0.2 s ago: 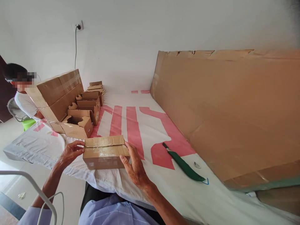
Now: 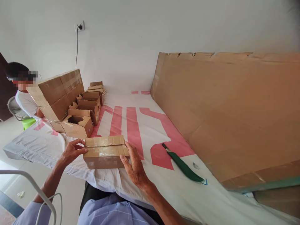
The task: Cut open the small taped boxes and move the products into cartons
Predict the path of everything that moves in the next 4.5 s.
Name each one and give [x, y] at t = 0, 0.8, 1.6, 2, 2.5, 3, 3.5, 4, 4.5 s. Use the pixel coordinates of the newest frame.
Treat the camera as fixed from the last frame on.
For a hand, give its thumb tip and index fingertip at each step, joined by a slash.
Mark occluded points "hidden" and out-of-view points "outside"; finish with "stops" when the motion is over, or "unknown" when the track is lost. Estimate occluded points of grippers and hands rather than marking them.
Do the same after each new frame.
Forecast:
green utility knife: [182, 165] [182, 165] [182, 165] [182, 165] [182, 165] [182, 165] [182, 165] [174, 157] [174, 156]
left hand: [89, 150]/[85, 146] [87, 141]/[84, 146] [86, 153]/[87, 143] [85, 153]/[87, 145] [85, 151]/[90, 149] [88, 151]/[92, 149] [88, 149]/[91, 147] [86, 147]/[89, 145] [83, 145]/[86, 142]
right hand: [122, 155]/[124, 142] [118, 152]/[121, 138] [91, 150]/[92, 146] [92, 147]/[94, 149] [92, 145]/[93, 148] [92, 146]/[93, 148] [108, 137]/[106, 136] [174, 154]/[176, 152] [175, 158]/[175, 158]

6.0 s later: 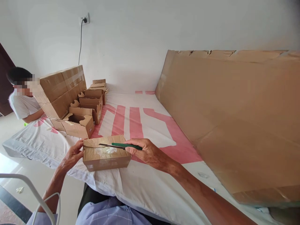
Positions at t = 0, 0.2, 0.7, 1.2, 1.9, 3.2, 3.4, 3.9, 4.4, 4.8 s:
green utility knife: [125, 146] [122, 149] [114, 150] [109, 151] [107, 152] [148, 141] [177, 146] [175, 162] [180, 171] [180, 171]
left hand: [88, 150]/[91, 143] [88, 151]/[92, 143] [88, 151]/[92, 144] [89, 151]/[93, 144] [90, 152]/[93, 144] [89, 150]/[92, 140] [87, 149]/[89, 139] [87, 148]/[90, 137] [87, 143]/[89, 136] [90, 148]/[91, 140]
right hand: [126, 147]/[122, 150] [123, 151]/[117, 151] [117, 152]/[112, 152] [113, 155]/[114, 153] [112, 156]/[114, 155] [148, 141]/[146, 144] [176, 149]/[169, 145] [170, 159]/[166, 153] [127, 149]/[122, 145] [125, 146]/[122, 142]

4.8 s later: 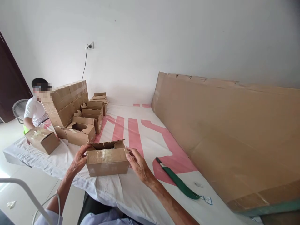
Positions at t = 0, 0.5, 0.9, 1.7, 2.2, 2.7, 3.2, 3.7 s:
left hand: [94, 155]/[94, 147] [93, 161]/[94, 145] [96, 169]/[92, 141] [94, 169]/[92, 140] [96, 160]/[92, 140] [95, 151]/[91, 143] [93, 146]/[91, 143] [85, 151]/[84, 145]
right hand: [127, 153]/[123, 150] [126, 153]/[123, 150] [123, 169]/[125, 149] [118, 154]/[121, 142] [117, 150]/[120, 139] [117, 146]/[119, 139] [126, 142]/[123, 141] [128, 147]/[126, 153]

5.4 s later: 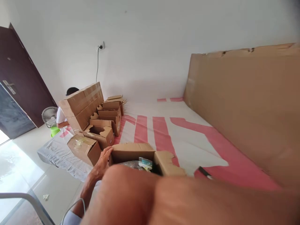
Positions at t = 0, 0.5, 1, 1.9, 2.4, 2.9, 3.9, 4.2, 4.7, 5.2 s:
small taped cardboard box: [137, 161] [138, 170] [138, 171] [138, 173] [138, 172] [137, 171] [139, 174] stops
green and clear snack bag: [135, 164] [135, 164] [135, 164] [132, 167] [131, 164] [132, 166] [135, 149] [132, 146] [118, 136] [124, 136]

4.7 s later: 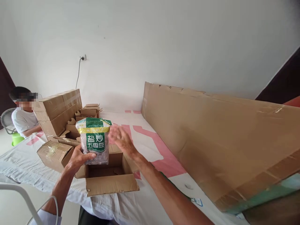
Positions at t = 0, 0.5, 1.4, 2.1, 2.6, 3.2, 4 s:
green and clear snack bag: [94, 141] [99, 141] [99, 141] [98, 141] [98, 142] [99, 141] [118, 131]
left hand: [97, 155]/[95, 148] [100, 153]/[100, 147] [95, 147]/[98, 145] [95, 147]/[97, 146] [93, 141]/[97, 141] [94, 138]/[97, 142] [97, 170]/[94, 153]
right hand: [107, 133]/[108, 127] [105, 148]/[101, 147] [104, 151]/[102, 150] [104, 155]/[100, 149] [104, 157]/[101, 149] [105, 156]/[102, 149] [123, 147]/[120, 141]

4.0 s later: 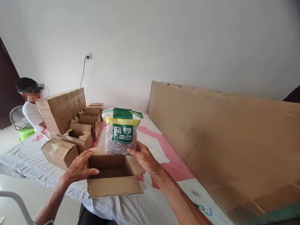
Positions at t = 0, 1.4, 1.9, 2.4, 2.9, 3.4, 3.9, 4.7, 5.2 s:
small taped cardboard box: [112, 172] [119, 176] stops
green and clear snack bag: [121, 131] [148, 137] [148, 137] [149, 137] [148, 137] [145, 138] [137, 127] [82, 136] [80, 138]
open carton with notched flaps: [76, 139] hidden hidden [86, 130] [88, 127] [87, 127] stops
right hand: [125, 148]/[123, 141] [144, 148]/[145, 147] [145, 149]/[144, 148] [146, 149]/[145, 149] [145, 149]/[145, 149] [143, 149]/[143, 148] [138, 139]/[138, 136] [91, 140]/[90, 138] [90, 136]/[88, 134]

